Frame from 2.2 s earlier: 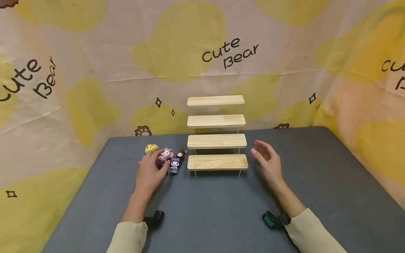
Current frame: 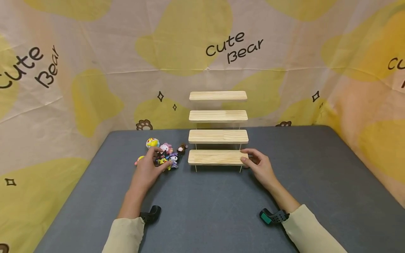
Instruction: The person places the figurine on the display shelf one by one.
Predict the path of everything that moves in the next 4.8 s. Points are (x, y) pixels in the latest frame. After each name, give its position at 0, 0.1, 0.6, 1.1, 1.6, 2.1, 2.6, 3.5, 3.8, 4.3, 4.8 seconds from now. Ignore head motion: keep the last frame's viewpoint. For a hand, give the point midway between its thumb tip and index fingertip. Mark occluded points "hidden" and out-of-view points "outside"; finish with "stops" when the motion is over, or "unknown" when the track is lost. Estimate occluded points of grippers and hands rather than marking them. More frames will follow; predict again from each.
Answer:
yellow figurine with black and blue hood: (162, 162) (162, 161) (168, 161) (168, 162) (168, 161) (173, 154) (196, 144) (216, 140) (222, 142) (227, 146) (227, 147)
left hand: (165, 157) (167, 158) (172, 156) (170, 158) (171, 158) (176, 151) (197, 144) (217, 139) (223, 142) (228, 146) (229, 146)

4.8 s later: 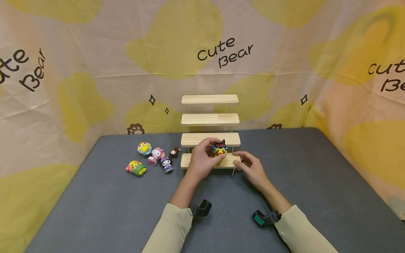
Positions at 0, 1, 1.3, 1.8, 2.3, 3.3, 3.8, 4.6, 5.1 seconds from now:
left hand: (222, 149) (224, 155) (223, 155) (224, 155) (219, 153) (174, 147) (168, 154) (170, 160) (172, 161)

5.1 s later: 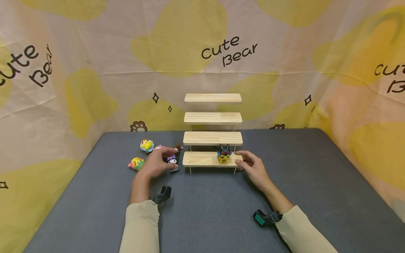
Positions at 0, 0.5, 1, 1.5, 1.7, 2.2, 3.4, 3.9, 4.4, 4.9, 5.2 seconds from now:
purple and black Kuromi figurine: (172, 162) (173, 161) (176, 162) (178, 161) (177, 160) (175, 156) (189, 144) (199, 146) (202, 148) stops
left hand: (175, 159) (177, 158) (180, 160) (181, 160) (180, 160) (177, 155) (191, 143) (201, 146) (203, 148) (205, 150) (206, 150)

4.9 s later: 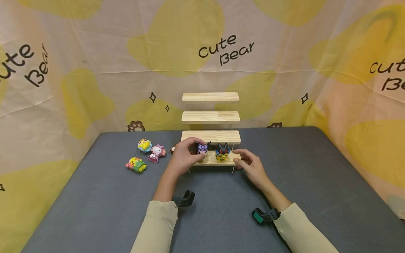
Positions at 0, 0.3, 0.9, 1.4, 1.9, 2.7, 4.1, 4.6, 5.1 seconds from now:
left hand: (204, 149) (205, 149) (205, 150) (206, 151) (206, 152) (207, 151) (203, 148) (182, 135) (162, 136)

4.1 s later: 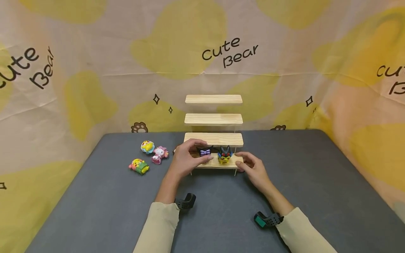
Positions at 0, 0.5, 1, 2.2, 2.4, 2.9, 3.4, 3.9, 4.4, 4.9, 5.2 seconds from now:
pink and white My Melody figurine: (160, 155) (160, 155) (160, 155) (162, 153) (163, 154) (167, 156) (167, 157) (168, 156) (168, 156) (168, 152) (169, 150)
left hand: (206, 151) (185, 137) (165, 138) (157, 146) (158, 147) (160, 148) (163, 148) (164, 149) (165, 149) (164, 146) (165, 143)

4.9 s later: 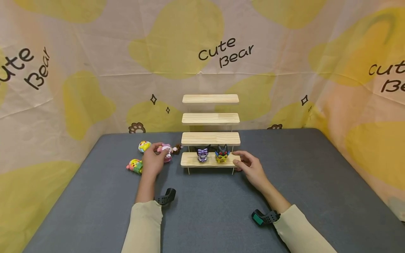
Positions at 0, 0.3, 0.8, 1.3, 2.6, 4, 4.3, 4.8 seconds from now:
pink and white My Melody figurine: (165, 152) (166, 149) (169, 144) (174, 140) (207, 125) (216, 133) (217, 133) (221, 133)
left hand: (162, 146) (163, 143) (165, 138) (171, 135) (205, 123) (215, 132) (215, 133) (219, 133)

